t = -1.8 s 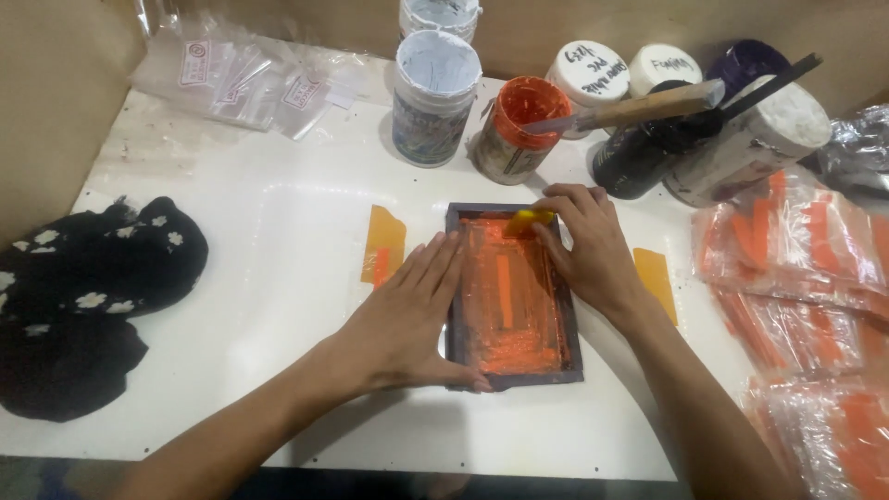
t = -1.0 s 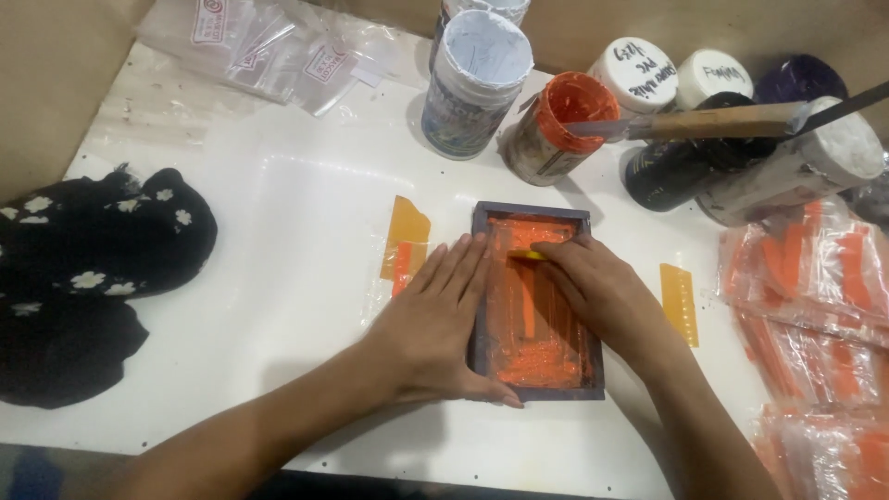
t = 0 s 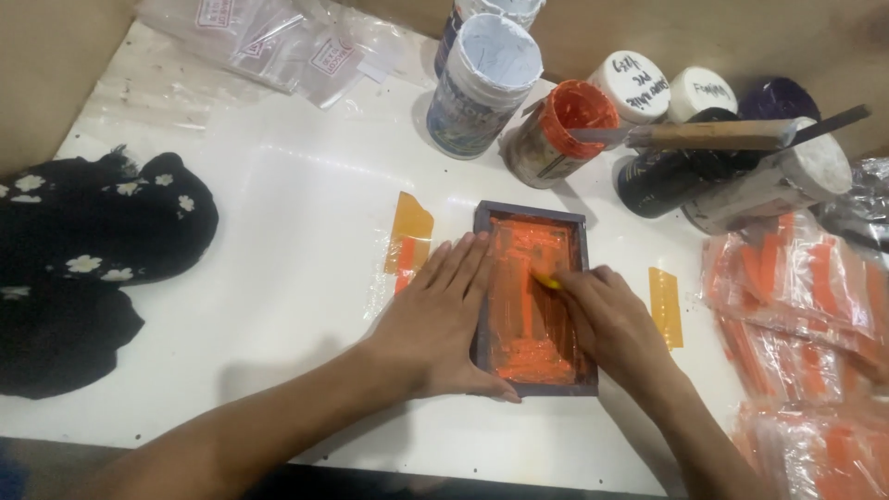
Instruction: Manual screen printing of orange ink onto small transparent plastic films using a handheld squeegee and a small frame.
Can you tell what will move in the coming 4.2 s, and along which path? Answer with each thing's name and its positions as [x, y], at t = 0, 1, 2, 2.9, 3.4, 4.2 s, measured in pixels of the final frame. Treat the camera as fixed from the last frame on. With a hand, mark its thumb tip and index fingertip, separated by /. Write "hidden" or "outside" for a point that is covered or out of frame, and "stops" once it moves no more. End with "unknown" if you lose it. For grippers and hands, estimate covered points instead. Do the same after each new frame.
small yellow squeegee: [545, 279] [543, 313] [541, 270] [556, 232] [624, 246] [624, 246]
clear plastic film with orange stripes: [400, 265] [400, 265] [400, 265] [400, 265] [400, 265] [458, 290]
left hand: [523, 400]/[495, 247] [522, 400]/[494, 247] [518, 401]/[500, 246] [520, 405]/[495, 249] [497, 299]/[474, 194] [380, 310]/[390, 244]
right hand: [560, 299]/[552, 276] [569, 329]/[551, 307] [548, 278]/[540, 264] [564, 223]/[563, 188] [519, 390]/[619, 307] [488, 394]/[600, 317]

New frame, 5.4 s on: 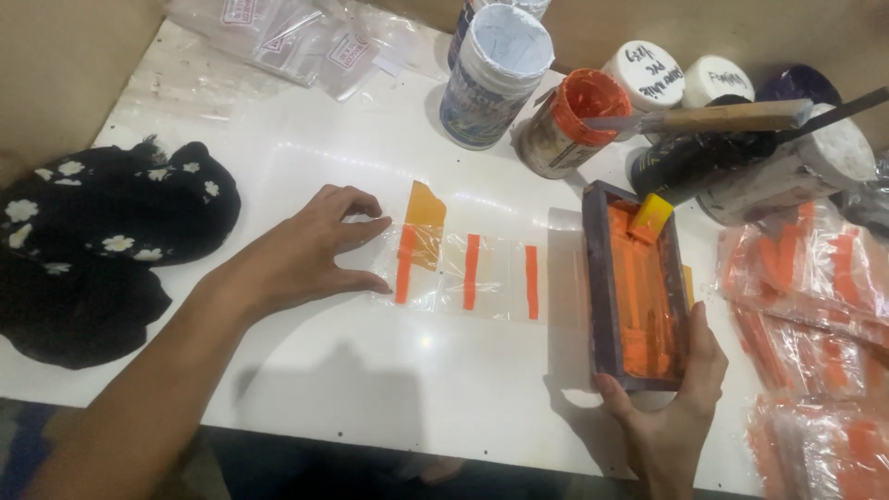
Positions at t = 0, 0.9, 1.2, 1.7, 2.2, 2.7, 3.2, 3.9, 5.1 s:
small dark screen printing frame: [638, 286] [592, 287] [593, 287] stops
small yellow squeegee: [649, 218] [649, 218] [649, 218] [649, 218] [636, 225] [642, 244] [610, 279] [619, 307] [597, 257]
left hand: [383, 294]/[390, 225] [382, 292]/[390, 226] [381, 292]/[390, 225] [387, 242]/[395, 203] [594, 380]/[563, 247] stops
right hand: [603, 374]/[704, 306] [533, 377]/[646, 293] [532, 373]/[645, 292] [664, 273]/[700, 221] [617, 231]/[611, 203] [634, 258]/[625, 239] [626, 315]/[601, 284] [632, 333]/[608, 310] [611, 269]/[597, 250]

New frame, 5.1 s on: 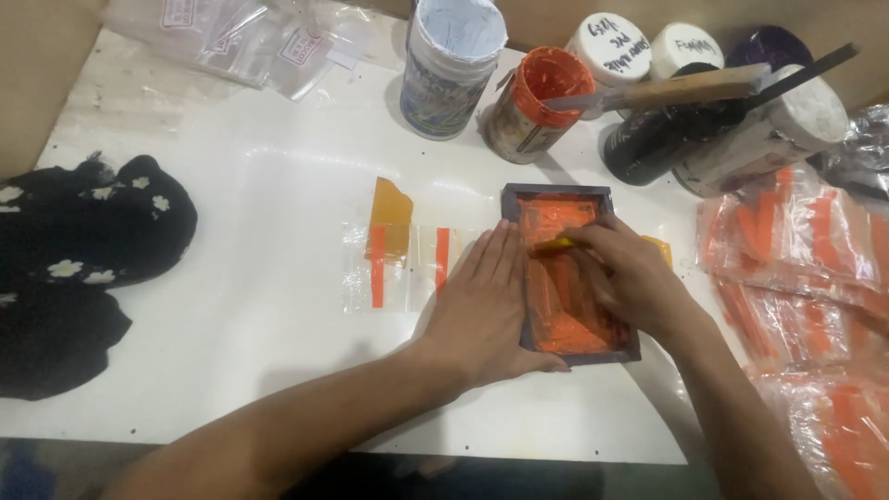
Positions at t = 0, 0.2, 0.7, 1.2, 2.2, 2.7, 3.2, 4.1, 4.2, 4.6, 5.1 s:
small yellow squeegee: [551, 246] [538, 234] [558, 329] [565, 227] [564, 230] [559, 304] [585, 226] [583, 230] [569, 224] [573, 305] [585, 211]
right hand: [581, 253]/[567, 235] [557, 247]/[538, 232] [578, 341]/[552, 324] [584, 233]/[567, 225] [585, 240]/[575, 222] [580, 316]/[554, 306] [602, 236]/[593, 215] [598, 240]/[588, 225] [582, 232]/[571, 223] [592, 316]/[569, 302] [605, 218]/[590, 198]

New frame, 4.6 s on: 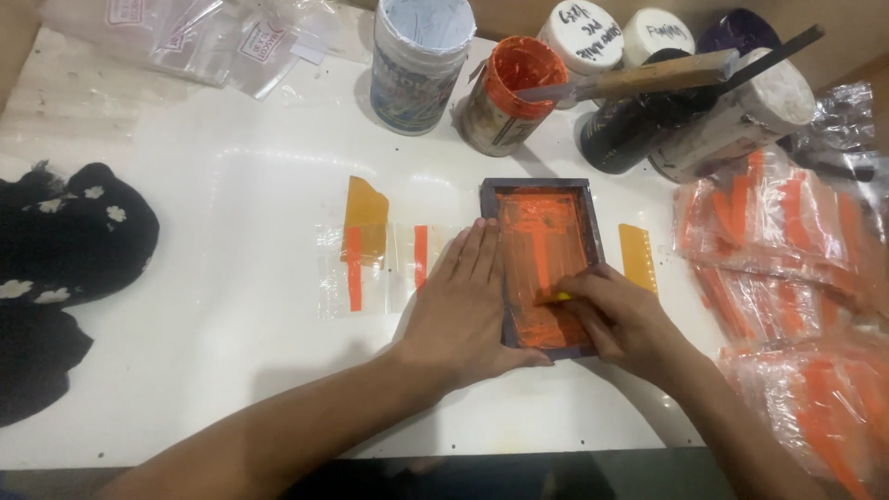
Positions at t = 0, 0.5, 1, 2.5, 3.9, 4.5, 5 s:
small dark screen printing frame: [551, 268] [551, 268] [551, 268] [575, 269] [361, 297] [211, 266] [230, 255]
small yellow squeegee: [554, 297] [563, 202] [249, 162] stops
left hand: [555, 357]/[507, 232] [557, 360]/[504, 233] [556, 358]/[509, 230] [314, 307]/[327, 261] [308, 360]/[277, 405] [120, 328]/[95, 374] [144, 289]/[123, 345]
right hand: [573, 308]/[551, 294] [583, 208]/[567, 189] [586, 221]/[593, 168] [608, 378]/[646, 269] outside/[417, 341] [452, 412]/[511, 326] [568, 324]/[604, 261]

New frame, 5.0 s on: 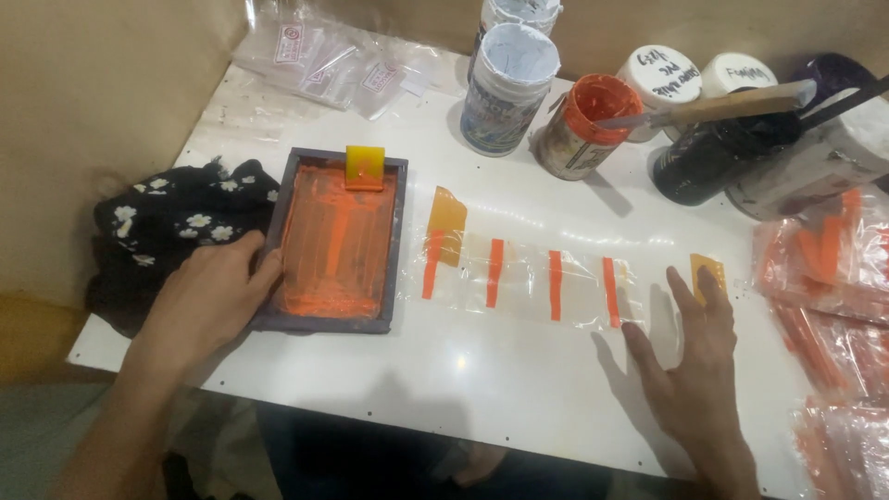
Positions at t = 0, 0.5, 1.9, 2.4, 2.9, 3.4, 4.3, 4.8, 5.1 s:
clear plastic film with orange stripes: [525, 279] [526, 280] [591, 277] [823, 409] outside outside outside outside outside
left hand: [278, 250]/[256, 293] [415, 260]/[384, 258] [514, 241]/[522, 234] [756, 370]/[751, 381] outside outside [703, 397]/[657, 370] [694, 388]/[656, 366] [703, 391]/[662, 367]
right hand: [630, 332]/[671, 274] [605, 257]/[590, 245] [671, 269]/[662, 260] outside outside outside outside outside outside

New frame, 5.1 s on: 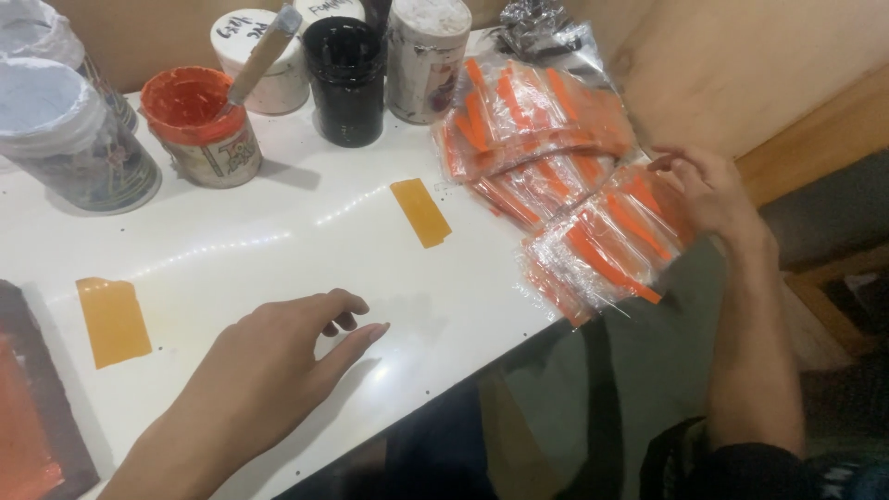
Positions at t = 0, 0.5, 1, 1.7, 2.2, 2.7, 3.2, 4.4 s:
blank clear plastic film: hidden hidden hidden outside outside outside outside [201, 331]
left hand: [377, 329]/[361, 321] [348, 329]/[335, 327] outside outside outside outside outside [80, 318]/[52, 294]
right hand: [681, 163]/[650, 152] [688, 154]/[663, 129] [356, 345]/[368, 337] [283, 290]/[267, 280] [281, 305]/[245, 264] [284, 307]/[249, 269] [279, 311]/[243, 276] [327, 293]/[272, 234]

